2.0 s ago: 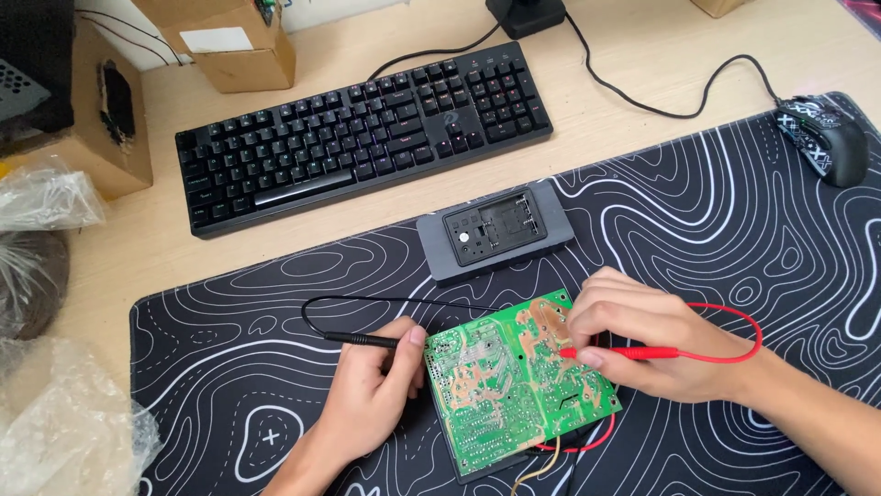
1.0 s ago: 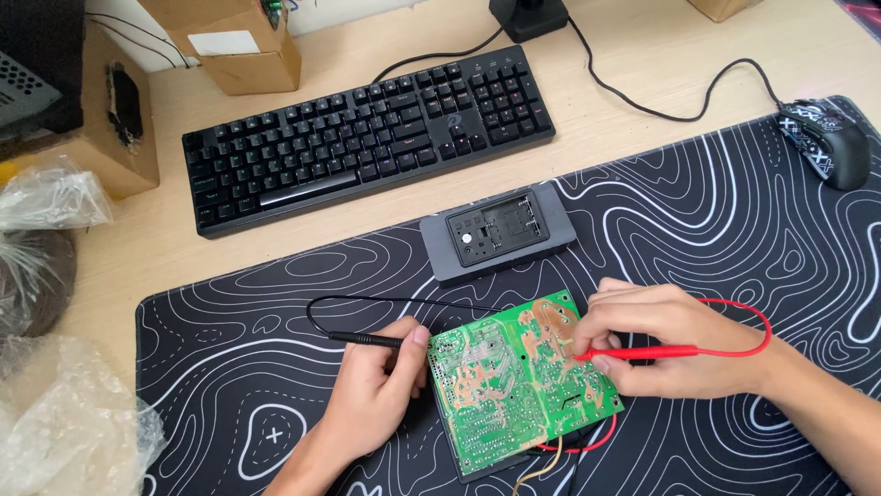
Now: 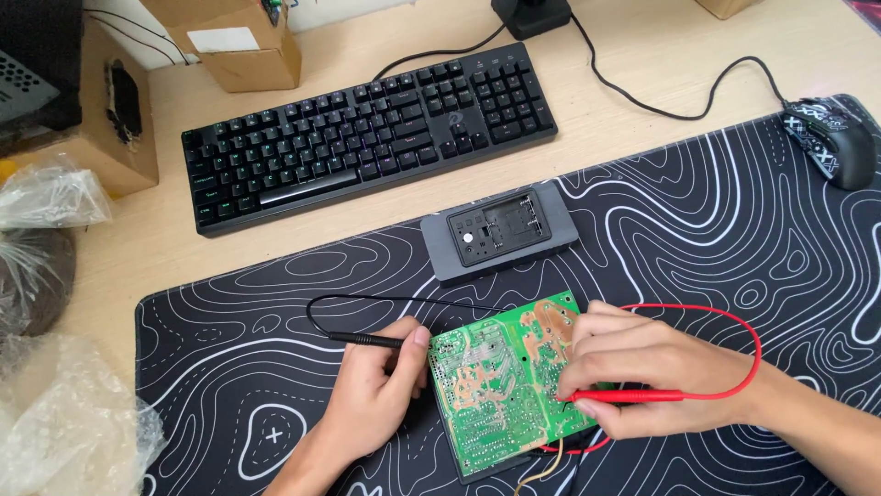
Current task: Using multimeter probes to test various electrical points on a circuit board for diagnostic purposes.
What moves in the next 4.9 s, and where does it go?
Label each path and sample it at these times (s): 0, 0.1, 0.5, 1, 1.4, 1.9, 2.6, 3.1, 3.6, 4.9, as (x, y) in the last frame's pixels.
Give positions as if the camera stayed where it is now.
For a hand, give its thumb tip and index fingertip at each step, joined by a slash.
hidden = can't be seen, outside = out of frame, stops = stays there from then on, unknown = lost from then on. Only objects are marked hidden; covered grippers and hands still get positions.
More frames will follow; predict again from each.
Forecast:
red multimeter probe: (626, 395) (625, 402) (628, 413) (608, 414) (605, 419) (640, 396) (652, 374) (666, 356) (650, 307) (653, 318)
right hand: (573, 404)/(563, 408) (573, 412)/(564, 414) (577, 424)/(575, 430) (565, 436)/(541, 427) (562, 442)/(537, 434) (590, 412)/(580, 415) (606, 387)/(602, 399) (618, 377)/(622, 386) (605, 315)/(592, 316) (607, 324)/(596, 332)

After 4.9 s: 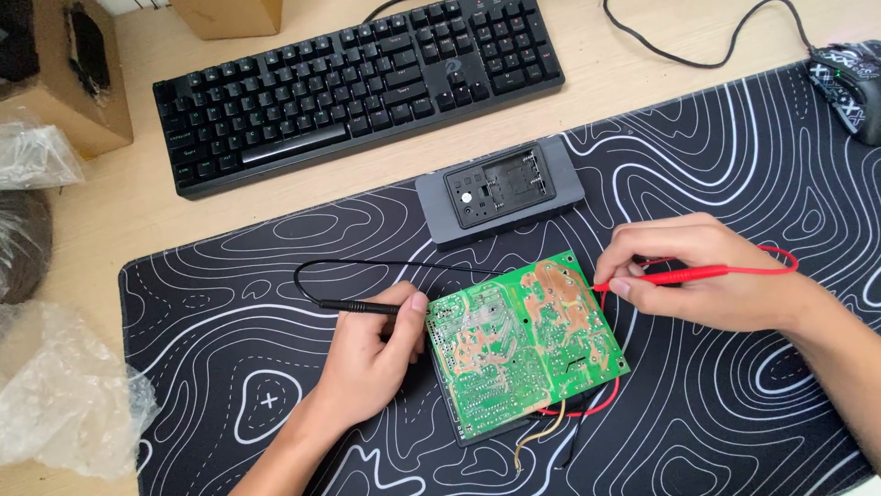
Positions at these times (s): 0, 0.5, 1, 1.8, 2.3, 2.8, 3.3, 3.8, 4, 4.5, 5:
red multimeter probe: (663, 278) (667, 289) (660, 299) (669, 312) (677, 319) (672, 323) (655, 334) (645, 314) (642, 313) (638, 301) (639, 286)
right hand: (614, 285)/(602, 294) (625, 298)/(610, 310) (611, 311)/(600, 321) (615, 325)/(612, 333) (623, 333)/(625, 345) (621, 336)/(622, 350) (601, 345)/(599, 352) (598, 325)/(580, 331) (600, 323)/(577, 330) (594, 310)/(572, 309) (593, 291)/(577, 293)

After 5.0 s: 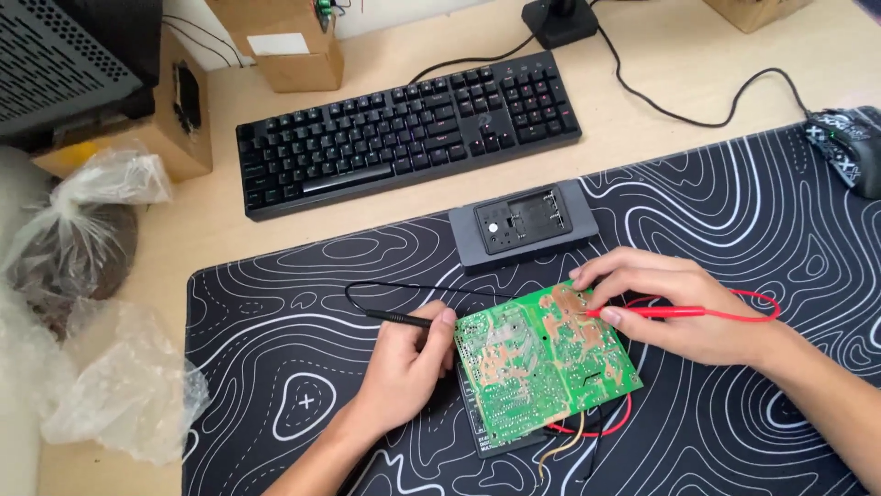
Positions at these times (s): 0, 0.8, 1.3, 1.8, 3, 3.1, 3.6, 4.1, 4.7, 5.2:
red multimeter probe: (648, 311) (653, 299) (672, 307) (680, 325) (669, 349) (668, 348) (662, 345) (655, 342) (650, 324) (644, 312)
right hand: (606, 314)/(591, 316) (614, 302)/(596, 301) (632, 310)/(616, 318) (633, 331)/(628, 346) (623, 366)/(621, 378) (621, 367)/(620, 376) (616, 370)/(616, 381) (612, 368)/(606, 375) (609, 349)/(607, 355) (602, 329)/(597, 341)

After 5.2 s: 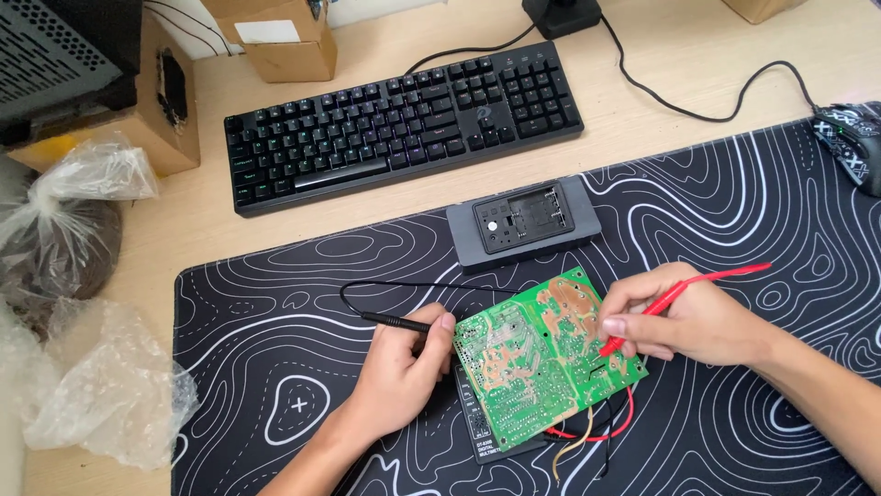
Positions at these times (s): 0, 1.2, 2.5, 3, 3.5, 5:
red multimeter probe: (648, 314) (652, 289) (653, 330) (639, 323) (644, 324) (676, 327)
right hand: (604, 331)/(599, 343) (610, 290)/(602, 303) (604, 341)/(605, 359) (594, 338)/(582, 337) (603, 333)/(577, 333) (626, 340)/(607, 337)

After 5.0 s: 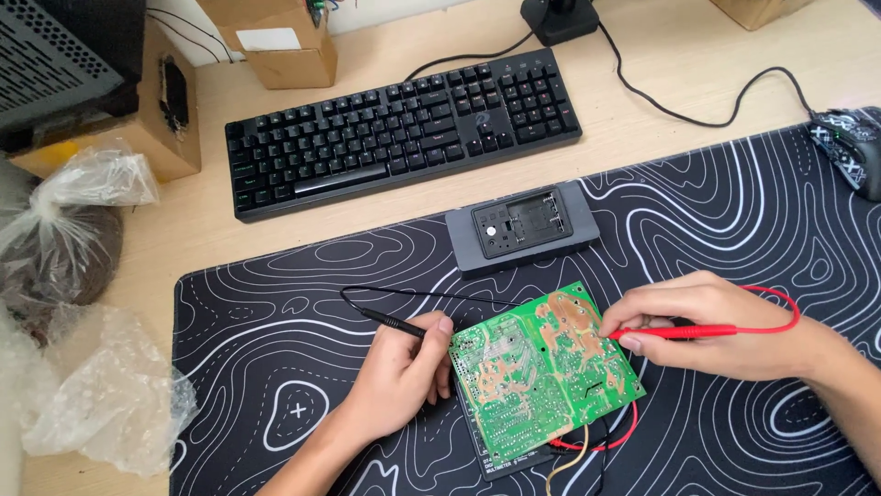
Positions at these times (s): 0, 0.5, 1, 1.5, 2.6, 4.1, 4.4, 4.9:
red multimeter probe: (674, 332) (690, 344) (688, 359) (662, 380) (638, 363) (640, 364) (641, 366) (636, 381)
right hand: (626, 345)/(606, 342) (637, 362)/(625, 369) (638, 383)/(622, 390) (617, 407)/(590, 405) (591, 371)/(567, 362) (592, 371)/(570, 362) (590, 371)/(569, 359) (583, 380)/(564, 371)

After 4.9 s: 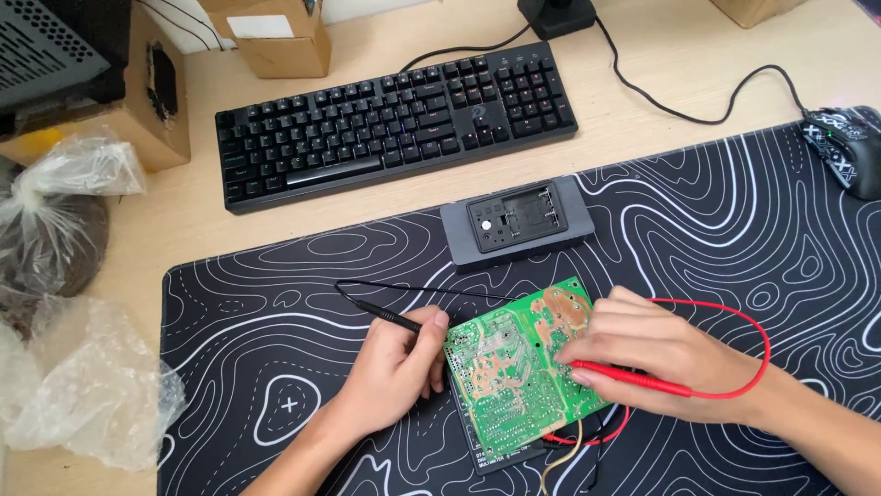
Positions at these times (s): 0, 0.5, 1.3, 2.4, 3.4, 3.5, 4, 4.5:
red multimeter probe: (630, 378) (636, 389) (631, 398) (653, 398) (690, 373) (691, 368) (672, 352) (654, 365)
right hand: (578, 377)/(559, 367) (582, 388)/(559, 381) (576, 406)/(554, 394) (593, 408)/(584, 413) (630, 390)/(631, 399) (630, 383)/(631, 392) (616, 363)/(605, 366) (597, 375)/(580, 366)

